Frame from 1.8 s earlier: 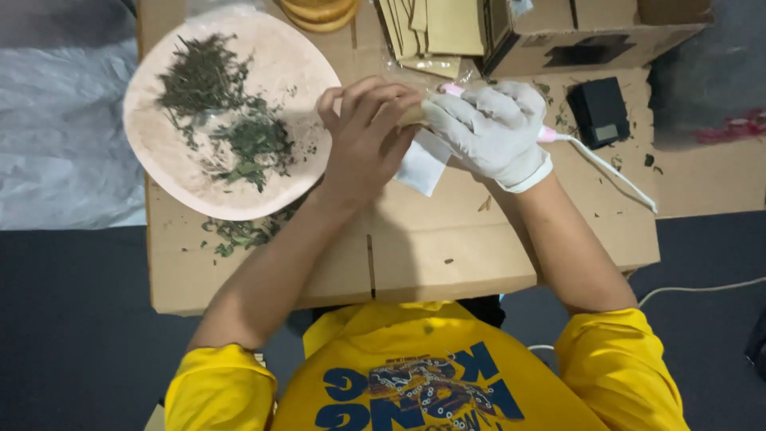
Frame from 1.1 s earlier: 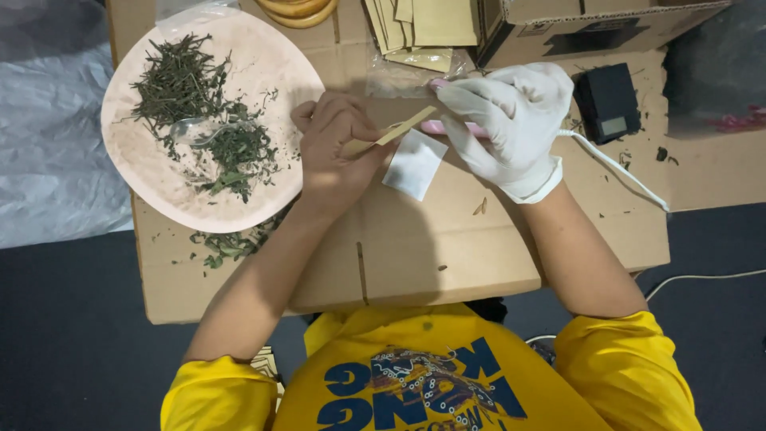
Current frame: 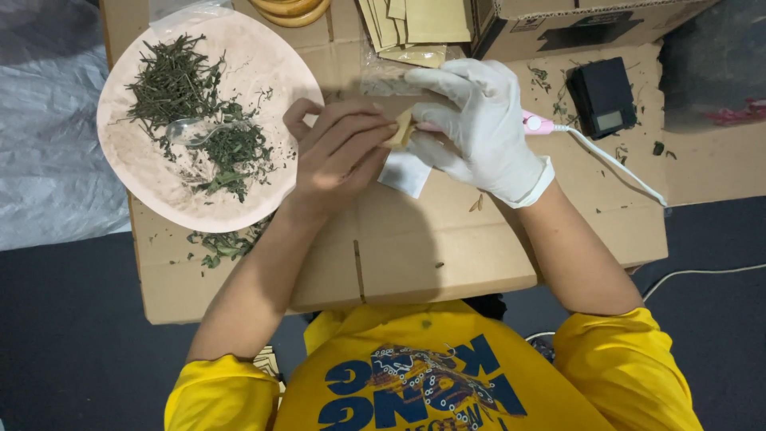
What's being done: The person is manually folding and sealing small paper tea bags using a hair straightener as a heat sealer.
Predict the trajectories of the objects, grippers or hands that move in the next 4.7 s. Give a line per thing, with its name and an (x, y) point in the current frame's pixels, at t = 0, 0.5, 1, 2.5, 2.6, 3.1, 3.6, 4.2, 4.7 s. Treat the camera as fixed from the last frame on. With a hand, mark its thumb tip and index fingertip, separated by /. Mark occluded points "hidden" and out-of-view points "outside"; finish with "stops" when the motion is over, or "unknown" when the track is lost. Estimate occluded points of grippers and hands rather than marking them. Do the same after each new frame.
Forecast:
tan paper pouch: (395, 129) (381, 165) (391, 155) (382, 127) (382, 128) (366, 130) (338, 119) (370, 141) (385, 173)
white tea bag: (406, 171) (406, 171) (406, 171) (406, 171) (406, 171) (406, 171) (406, 171) (456, 91) (418, 142)
left hand: (390, 134)/(392, 130) (382, 165)/(404, 135) (390, 151)/(405, 113) (338, 113)/(367, 76) (336, 118)/(367, 77) (390, 125)/(374, 88) (370, 114)/(346, 70) (397, 167)/(406, 127) (402, 197)/(414, 171)
right hand: (407, 132)/(417, 127) (409, 147)/(417, 148) (411, 125)/(397, 98) (407, 150)/(417, 77) (374, 174)/(432, 97) (412, 131)/(416, 117) (402, 155)/(409, 144) (495, 56)/(494, 28) (474, 107)/(456, 87)

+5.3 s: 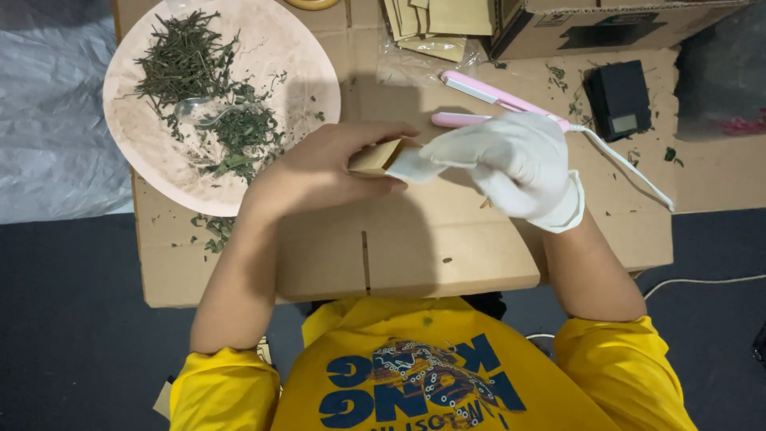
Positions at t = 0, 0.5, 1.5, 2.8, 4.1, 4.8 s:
tan paper pouch: (376, 158) (374, 149) (387, 157) (380, 149) (415, 116) (418, 161)
left hand: (394, 186)/(418, 136) (389, 174)/(414, 120) (358, 168)/(405, 125) (368, 158)/(402, 117) (415, 145)/(411, 161) (413, 129)/(417, 120)
right hand: (482, 158)/(448, 150) (405, 161)/(415, 157) (420, 159)/(417, 163) (416, 168)/(392, 160) (470, 111)/(480, 76) (437, 122)/(440, 113)

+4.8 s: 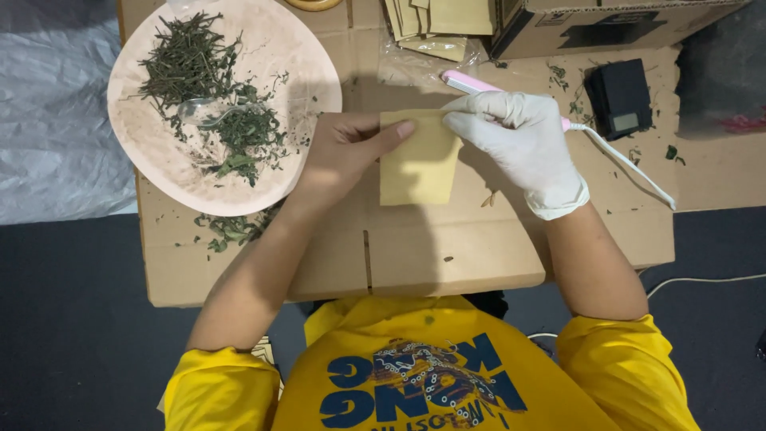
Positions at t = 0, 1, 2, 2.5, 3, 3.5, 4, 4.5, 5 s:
tan paper pouch: (419, 158) (420, 161) (414, 171) (415, 185) (403, 135) (403, 140) (412, 165) (412, 165) (398, 160)
pink hair straightener: (491, 92) (491, 92) (491, 92) (491, 92) (491, 104) (474, 95) (449, 129) (448, 129) (439, 127)
left hand: (413, 126)/(417, 117) (409, 129)/(413, 113) (395, 128)/(404, 129) (425, 152)/(444, 146) (394, 101)/(392, 69) (377, 94)/(381, 89) (403, 116)/(407, 115) (399, 112)/(400, 121) (396, 100)/(394, 111)
right hand: (437, 119)/(440, 109) (440, 127)/(434, 115) (443, 127)/(444, 124) (442, 125)/(429, 114) (445, 127)/(474, 78) (453, 97)/(447, 72) (427, 144)/(436, 116) (425, 135)/(434, 127) (419, 129)/(425, 123)

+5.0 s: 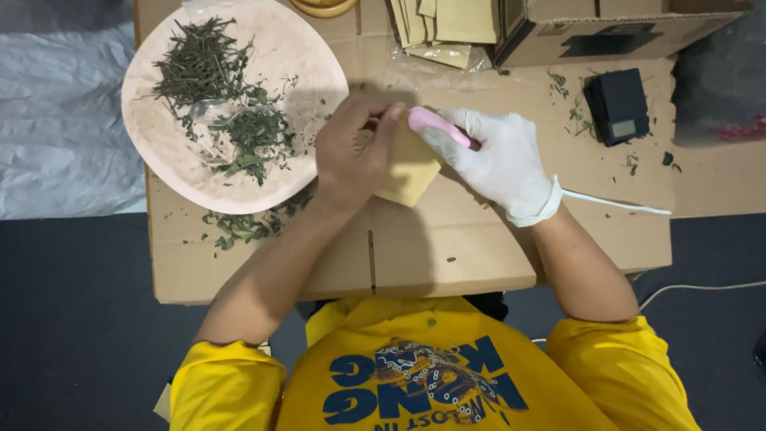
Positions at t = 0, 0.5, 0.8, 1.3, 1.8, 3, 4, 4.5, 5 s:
tan paper pouch: (405, 162) (397, 150) (388, 141) (380, 125) (384, 143) (409, 84) (406, 96) (406, 90) (410, 87)
pink hair straightener: (446, 129) (448, 129) (450, 129) (463, 120) (451, 140) (454, 131) (459, 122) (469, 106) (462, 127)
left hand: (404, 105)/(401, 116) (383, 96)/(384, 106) (371, 89)/(371, 92) (355, 81)/(357, 77) (382, 112)/(386, 101) (434, 139)/(427, 155) (442, 151)/(449, 168) (440, 149)/(448, 165) (442, 145)/(450, 162)
right hand: (423, 133)/(429, 128) (429, 132)/(434, 125) (431, 135)/(435, 125) (441, 126)/(448, 131) (439, 149)/(437, 126) (440, 130)/(447, 158) (450, 122)/(456, 148) (466, 106)/(466, 127) (453, 124)/(454, 135)

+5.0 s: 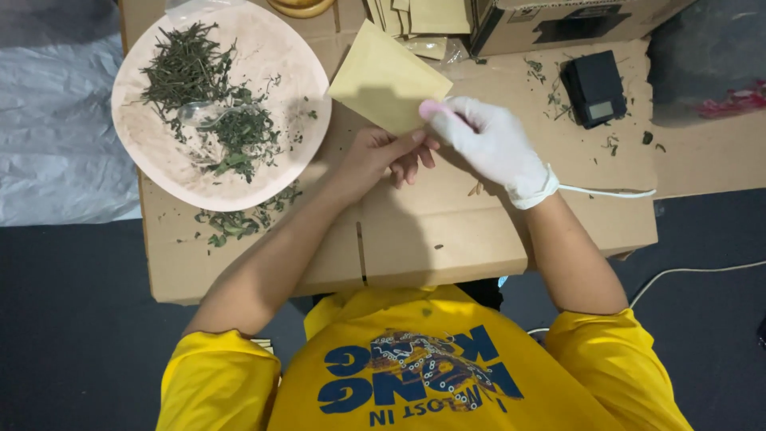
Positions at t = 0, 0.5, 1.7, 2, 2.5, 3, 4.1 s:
pink hair straightener: (440, 115) (439, 123) (462, 88) (464, 89) (469, 85) (457, 90) (441, 123)
left hand: (423, 134)/(433, 150) (423, 137)/(432, 153) (428, 138)/(439, 159) (421, 131)/(439, 142) (419, 131)/(419, 140) (418, 129)/(417, 145) (411, 128)/(411, 137)
right hand: (432, 113)/(435, 124) (419, 128)/(428, 139) (456, 84)/(459, 125) (458, 83)/(463, 124) (462, 77)/(479, 127) (450, 85)/(467, 127) (424, 128)/(434, 138)

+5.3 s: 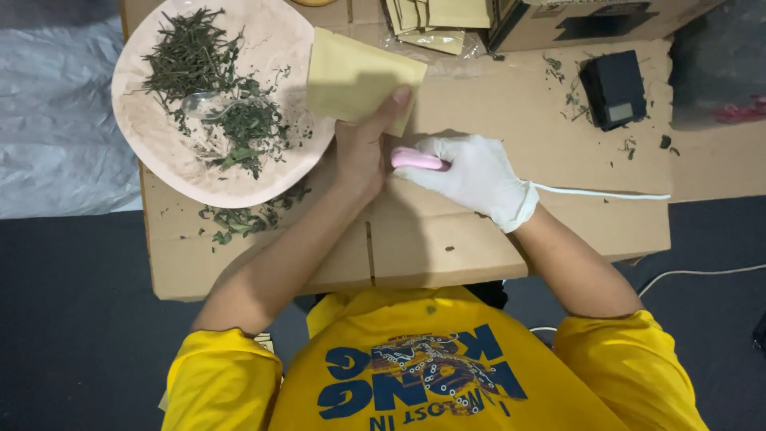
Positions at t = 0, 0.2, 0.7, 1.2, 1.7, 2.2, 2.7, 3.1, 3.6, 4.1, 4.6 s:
tan paper pouch: (364, 81) (365, 83) (424, 54) (411, 66) (415, 76) (423, 74) (422, 71) (413, 70) (418, 77) (432, 87) (414, 75)
pink hair straightener: (420, 159) (438, 138) (462, 115) (456, 124) (471, 109) (497, 83) (483, 91) (455, 123) (477, 95) (551, 85) (464, 122)
left hand: (403, 94)/(392, 83) (405, 96)/(394, 86) (426, 114)/(421, 100) (433, 133)/(443, 146) (436, 141)/(439, 165) (446, 143)/(453, 154) (444, 133)/(443, 146) (436, 132)/(439, 138) (444, 140)/(438, 163) (445, 153)/(439, 170) (439, 134)/(436, 158)
right hand: (400, 168)/(420, 166) (416, 153)/(429, 140) (442, 123)/(450, 124) (428, 136)/(435, 136) (457, 108)/(463, 133) (488, 74)/(487, 120) (471, 84)/(485, 129) (435, 131)/(443, 141) (468, 96)/(471, 121) (550, 42)/(519, 80) (446, 134)/(455, 145)

